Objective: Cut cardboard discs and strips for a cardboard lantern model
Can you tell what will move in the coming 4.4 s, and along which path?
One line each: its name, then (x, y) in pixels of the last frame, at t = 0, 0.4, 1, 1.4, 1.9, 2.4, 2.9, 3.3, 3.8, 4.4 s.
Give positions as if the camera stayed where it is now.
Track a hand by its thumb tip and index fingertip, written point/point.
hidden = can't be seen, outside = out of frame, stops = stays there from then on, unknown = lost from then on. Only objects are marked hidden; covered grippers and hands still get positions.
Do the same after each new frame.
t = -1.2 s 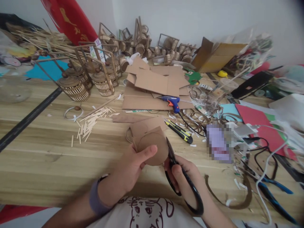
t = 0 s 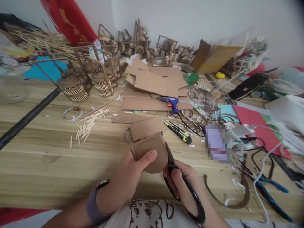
brown cardboard disc: (152, 153) (151, 154) (143, 145) (151, 152) (154, 157) (150, 153) (151, 155) (153, 156) (154, 158) (155, 160)
large black scissors: (178, 176) (178, 178) (181, 177) (186, 161) (185, 164) (191, 164) (184, 179) stops
left hand: (158, 149)/(158, 147) (159, 147)/(160, 143) (148, 138)/(142, 132) (157, 146)/(153, 137) (160, 149)/(160, 139) (157, 149)/(155, 137) (156, 150)/(155, 145) (157, 151)/(154, 149) (159, 153)/(155, 154) (160, 154)/(159, 152)
right hand: (173, 168)/(168, 181) (171, 168)/(168, 181) (171, 177)/(163, 180) (168, 154)/(170, 157) (166, 158)/(169, 161) (176, 155)/(176, 163) (174, 168)/(170, 185) (177, 169)/(167, 178) (185, 177)/(174, 184) (182, 175)/(173, 186)

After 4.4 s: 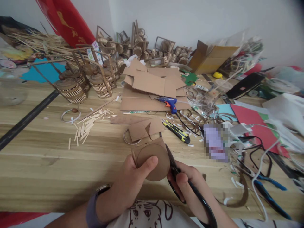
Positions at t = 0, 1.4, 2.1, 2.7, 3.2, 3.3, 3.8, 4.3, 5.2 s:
brown cardboard disc: (153, 160) (152, 165) (153, 168) (153, 168) (153, 169) (153, 169) (153, 170) (154, 172) (154, 174)
large black scissors: (182, 179) (183, 183) (183, 184) (183, 184) (184, 183) (184, 183) (185, 185) (185, 184) (188, 186)
left hand: (158, 154)/(157, 152) (161, 156)/(159, 152) (161, 158)/(161, 153) (163, 159)/(163, 157) (163, 160)/(164, 157) (164, 161)/(164, 158) (162, 162)/(162, 158) (165, 164)/(166, 160) (161, 166)/(158, 161)
right hand: (179, 175)/(172, 186) (178, 185)/(170, 187) (177, 183)/(175, 192) (176, 183)/(176, 193) (176, 183)/(179, 194) (175, 184)/(178, 193) (180, 186)/(178, 193) (178, 183)/(177, 195) (185, 194)/(183, 197)

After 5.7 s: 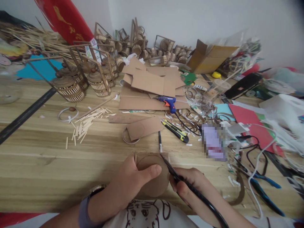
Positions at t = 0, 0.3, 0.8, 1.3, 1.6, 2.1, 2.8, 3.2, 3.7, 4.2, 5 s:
brown cardboard disc: (153, 174) (154, 175) (154, 175) (154, 176) (154, 177) (154, 175) (150, 164) (151, 165) (154, 171) (148, 162) (147, 163)
large black scissors: (186, 184) (186, 183) (186, 184) (187, 184) (187, 184) (185, 184) (181, 180) (197, 165) (186, 164) (191, 164) (191, 184)
left hand: (162, 168)/(160, 162) (162, 168)/(160, 163) (162, 168)/(159, 163) (164, 171)/(165, 167) (164, 171)/(164, 164) (165, 169)/(161, 165) (157, 155)/(152, 151) (157, 157)/(153, 152) (161, 162)/(157, 158) (153, 150)/(150, 149) (150, 151)/(146, 151)
right hand: (177, 185)/(181, 194) (177, 188)/(182, 195) (181, 188)/(180, 196) (182, 192)/(181, 193) (181, 189)/(184, 194) (176, 184)/(181, 194) (179, 178)/(170, 187) (180, 162)/(177, 162) (170, 165)/(168, 162) (179, 158)/(173, 168) (175, 178)/(183, 196)

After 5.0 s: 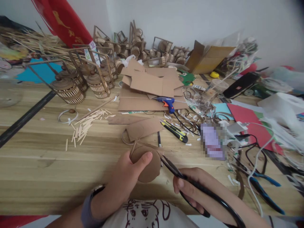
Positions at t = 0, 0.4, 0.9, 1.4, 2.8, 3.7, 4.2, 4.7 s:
brown cardboard disc: (146, 163) (150, 167) (150, 168) (151, 170) (153, 175) (154, 179) (154, 182) (154, 183)
large black scissors: (189, 183) (184, 182) (182, 179) (182, 180) (185, 181) (187, 186) (188, 189) (187, 190)
left hand: (149, 151)/(145, 151) (155, 156)/(150, 156) (157, 156)/(152, 156) (157, 157)/(151, 157) (160, 166)/(158, 166) (164, 173)/(163, 169) (166, 175)/(163, 176) (164, 176)/(162, 173)
right hand: (173, 177)/(182, 195) (178, 176)/(171, 189) (176, 174)/(171, 187) (175, 173)/(173, 190) (179, 187)/(177, 192) (181, 192)/(184, 201) (182, 196)/(190, 205) (184, 202)/(185, 209)

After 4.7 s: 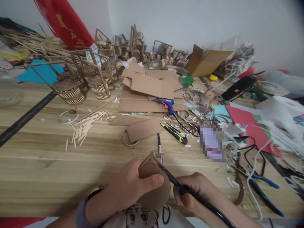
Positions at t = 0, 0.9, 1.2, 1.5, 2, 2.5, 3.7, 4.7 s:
brown cardboard disc: (154, 184) (155, 188) (149, 168) (146, 167) (147, 168) (148, 170) (149, 172) (150, 177)
large black scissors: (187, 191) (189, 193) (180, 184) (177, 182) (180, 183) stops
left hand: (164, 176)/(162, 174) (166, 183)/(163, 177) (159, 159)/(160, 154) (155, 157)/(152, 153) (156, 159)/(152, 155) (156, 163)/(151, 158) (157, 164)/(150, 158) (162, 169)/(161, 164)
right hand: (185, 202)/(185, 210) (186, 207)/(188, 212) (169, 188)/(169, 192) (167, 185)/(165, 178) (160, 187)/(172, 168) (170, 187)/(164, 176) (165, 187)/(160, 166) (170, 184)/(158, 170)

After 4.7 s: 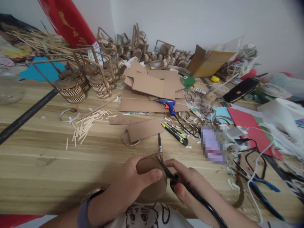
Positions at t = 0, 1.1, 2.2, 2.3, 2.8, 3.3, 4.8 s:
brown cardboard disc: (151, 178) (150, 181) (152, 182) (152, 182) (152, 183) (153, 185) (149, 180)
large black scissors: (182, 184) (184, 188) (184, 188) (184, 188) (183, 190) (183, 192) (179, 187)
left hand: (163, 171)/(162, 165) (161, 171)/(158, 168) (163, 175)/(161, 174) (163, 174)/(161, 174) (162, 174)/(159, 172) (165, 175)/(165, 180) (159, 169)/(156, 168)
right hand: (171, 186)/(158, 171) (181, 197)/(160, 174) (184, 198)/(164, 183) (182, 198)/(166, 187) (182, 200)/(171, 196) (180, 200)/(178, 206) (171, 196)/(163, 187)

